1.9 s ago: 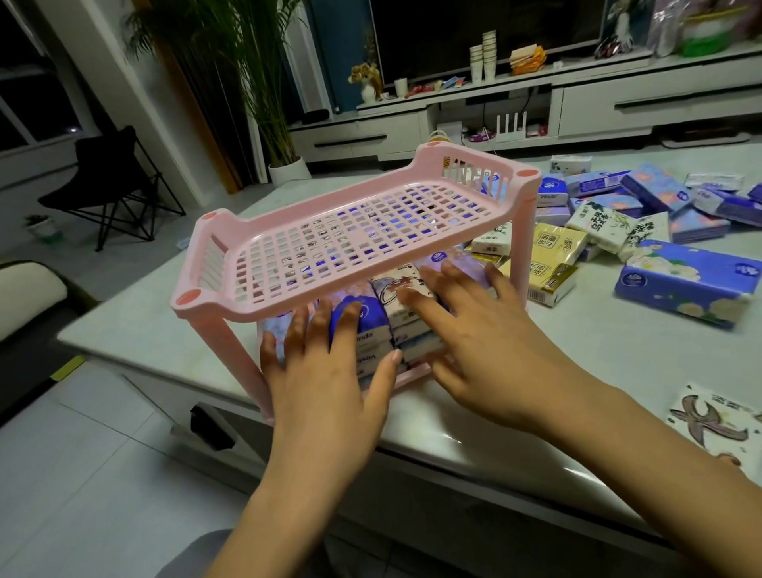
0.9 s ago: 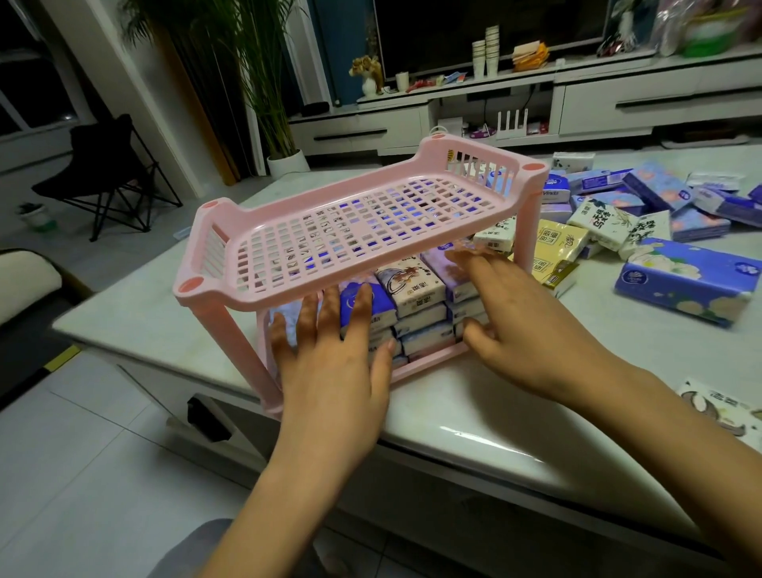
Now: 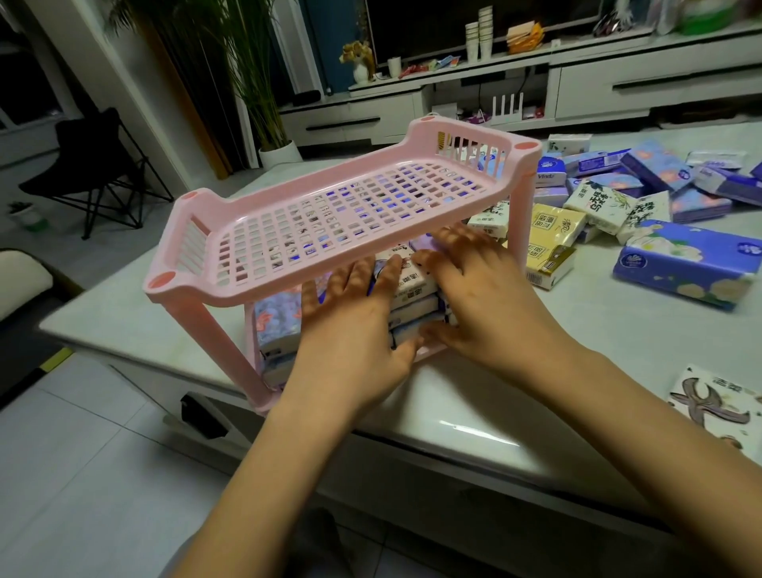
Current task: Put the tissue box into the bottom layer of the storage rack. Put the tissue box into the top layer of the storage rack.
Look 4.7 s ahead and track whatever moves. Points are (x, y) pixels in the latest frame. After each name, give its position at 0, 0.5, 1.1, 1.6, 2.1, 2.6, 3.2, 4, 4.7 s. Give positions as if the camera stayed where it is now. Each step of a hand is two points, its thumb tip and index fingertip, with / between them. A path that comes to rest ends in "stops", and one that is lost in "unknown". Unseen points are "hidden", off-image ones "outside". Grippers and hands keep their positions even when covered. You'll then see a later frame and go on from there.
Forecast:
light blue floral tissue pack: (656, 166) (656, 166) (656, 166) (656, 166) (656, 166) (656, 166) (669, 172) outside (274, 222)
dark blue and purple tissue pack: (729, 184) (729, 184) (729, 184) (729, 184) (729, 184) (729, 184) outside outside (336, 217)
left hand: (430, 321)/(401, 234) (419, 319)/(397, 233) (421, 318)/(398, 232) (494, 387)/(499, 356) outside (674, 279)/(690, 243) (692, 192)/(644, 139) outside/(612, 50) (262, 176)/(248, 167)
right hand: (441, 351)/(434, 273) (462, 298)/(432, 216) (458, 288)/(428, 235) (620, 345)/(584, 286) outside outside outside outside (336, 176)/(305, 173)

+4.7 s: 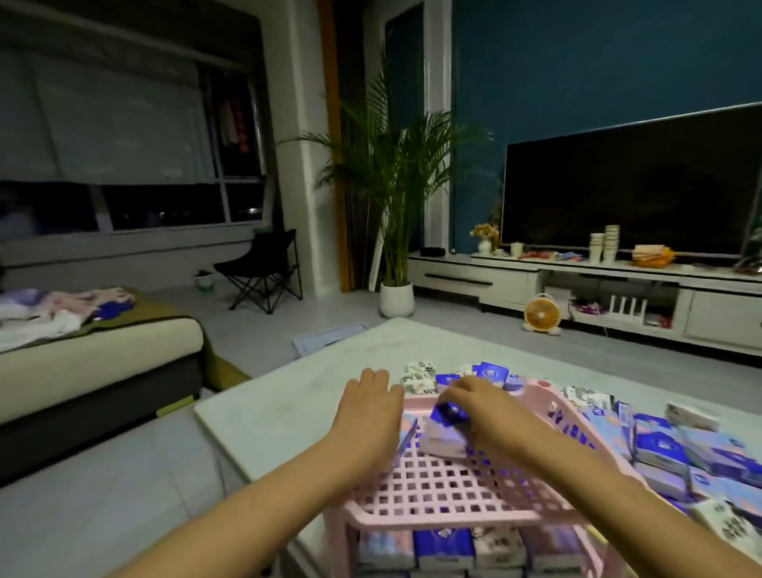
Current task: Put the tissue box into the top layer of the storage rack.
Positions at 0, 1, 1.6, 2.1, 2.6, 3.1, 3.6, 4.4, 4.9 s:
light blue floral tissue pack: (402, 439) (394, 422) (381, 425) stops
dark blue and purple tissue pack: (445, 431) (441, 415) (428, 411) stops
dark blue and purple tissue pack: outside outside outside outside outside outside outside (498, 435) (480, 418)
light blue floral tissue pack: outside outside outside outside outside outside outside (561, 443) (523, 434)
left hand: (405, 400)/(395, 382) (416, 452)/(396, 389) (558, 455)/(560, 426) outside outside outside outside (467, 419)/(495, 396) (496, 437)/(482, 394)
right hand: (458, 412)/(434, 398) (415, 444)/(421, 399) outside/(737, 455) outside outside outside outside (583, 428)/(567, 404) (501, 440)/(508, 433)

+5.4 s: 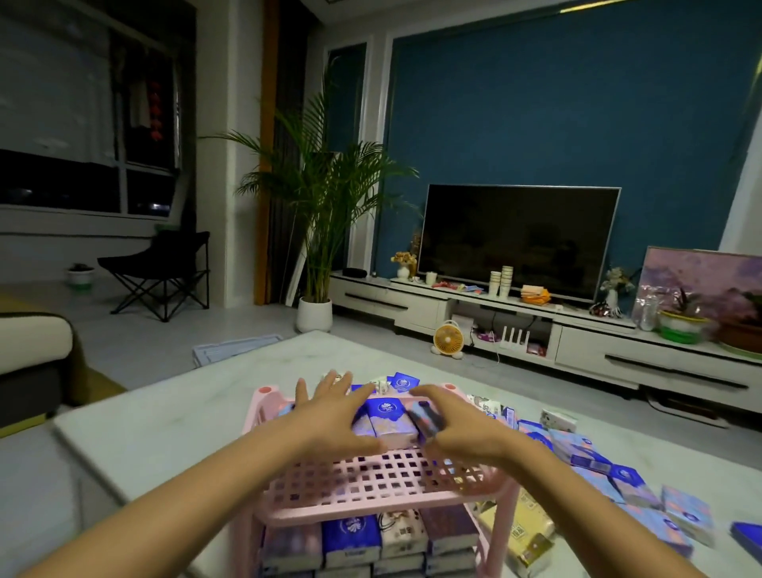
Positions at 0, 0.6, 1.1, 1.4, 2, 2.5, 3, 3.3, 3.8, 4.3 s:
light blue floral tissue pack: (599, 486) (599, 486) (599, 486) (599, 486) (599, 486) (603, 488) (606, 490) (624, 488) (638, 496) (334, 487)
light blue floral tissue pack: (657, 528) (657, 528) (657, 528) (657, 528) (657, 528) (657, 528) (654, 524) (650, 527) (673, 473) (419, 469)
left hand: (386, 441)/(375, 377) (369, 446)/(350, 386) (369, 420)/(348, 382) (336, 387)/(338, 364) (600, 546)/(596, 543) (632, 502)/(629, 486) (617, 513)/(575, 478) (626, 511)/(615, 463) (620, 484)/(643, 470) (348, 495)/(335, 465)
right hand: (423, 442)/(405, 384) (418, 440)/(408, 394) (421, 441)/(406, 391) (451, 424)/(444, 361) outside/(693, 550) outside/(698, 536) (641, 515)/(676, 512) (638, 532)/(667, 519) (661, 501)/(687, 454) (426, 508)/(418, 441)

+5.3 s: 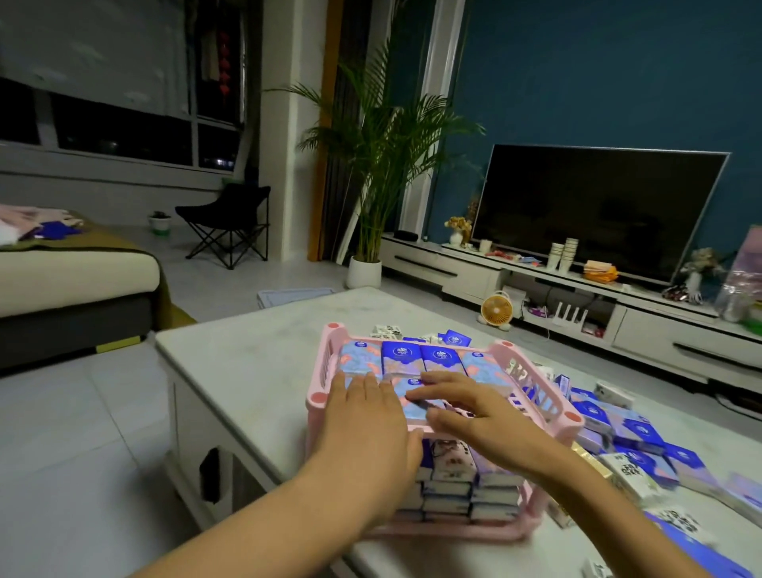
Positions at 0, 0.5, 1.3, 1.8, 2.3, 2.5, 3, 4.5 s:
light blue floral tissue pack: (361, 387) (367, 389) (382, 395) (369, 393) stops
light blue floral tissue pack: (744, 495) (744, 495) (744, 495) (744, 495) (744, 495) (744, 495) (744, 495) (761, 487)
left hand: (415, 410)/(396, 357) (400, 429)/(395, 375) (413, 434)/(390, 372) (477, 409)/(466, 377) (473, 411)/(459, 380) (471, 410)/(465, 380) (493, 425)/(478, 401) outside
right hand: (422, 408)/(399, 395) (426, 405)/(412, 401) (441, 384)/(429, 377) (501, 397)/(486, 374) (505, 401)/(488, 401) (498, 401)/(481, 397) (599, 428)/(570, 415) outside

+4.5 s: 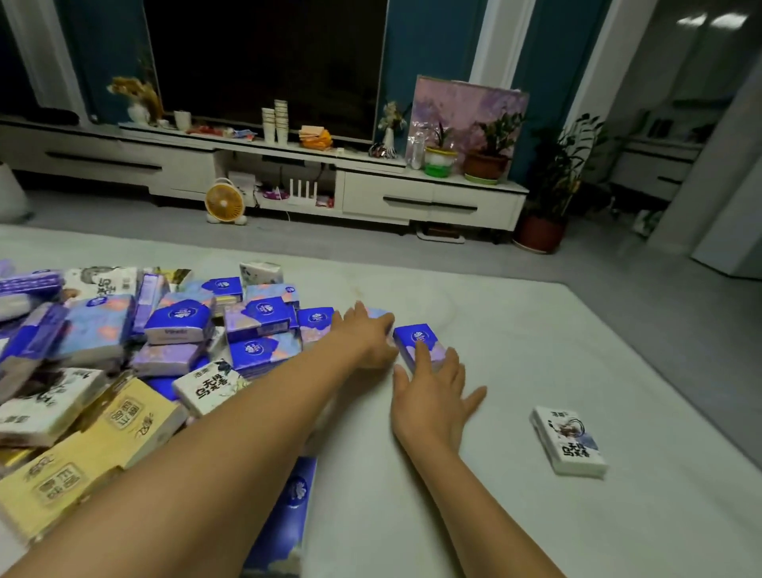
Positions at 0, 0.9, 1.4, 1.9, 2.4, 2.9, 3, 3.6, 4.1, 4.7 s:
dark blue and purple tissue pack: (419, 346) (326, 315) hidden hidden hidden hidden hidden hidden outside outside
right hand: (406, 362)/(427, 337) (326, 347)/(347, 309) unknown

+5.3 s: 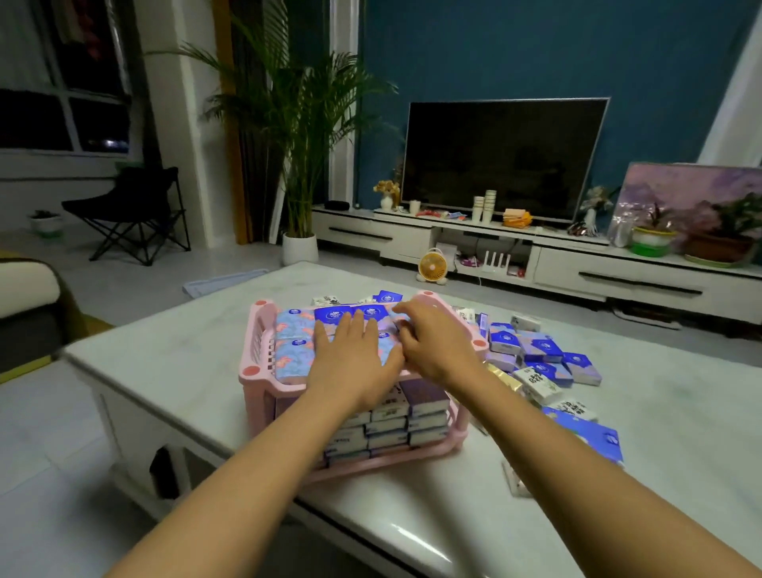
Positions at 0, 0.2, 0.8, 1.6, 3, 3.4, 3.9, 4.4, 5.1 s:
dark blue and purple tissue pack: hidden hidden (539, 348) (538, 358) (296, 298) (306, 316) (303, 314) (299, 313) (296, 311)
dark blue and purple tissue pack: hidden hidden (554, 348) (555, 351) (410, 293) (342, 306) (341, 308) (336, 309) (334, 308)
left hand: (394, 341)/(374, 312) (405, 342)/(402, 318) (534, 414)/(551, 404) (553, 353)/(552, 366) (301, 287)/(281, 300) (301, 294)/(278, 294) (317, 330)/(297, 287) (318, 330)/(292, 291) (312, 323)/(287, 287)
right hand: (400, 317)/(394, 308) (485, 369)/(474, 340) (591, 397)/(592, 377) (547, 380)/(546, 343) (387, 299)/(390, 259) (328, 288)/(345, 296) (337, 324)/(331, 283) (330, 321)/(324, 286) (328, 319)/(321, 288)

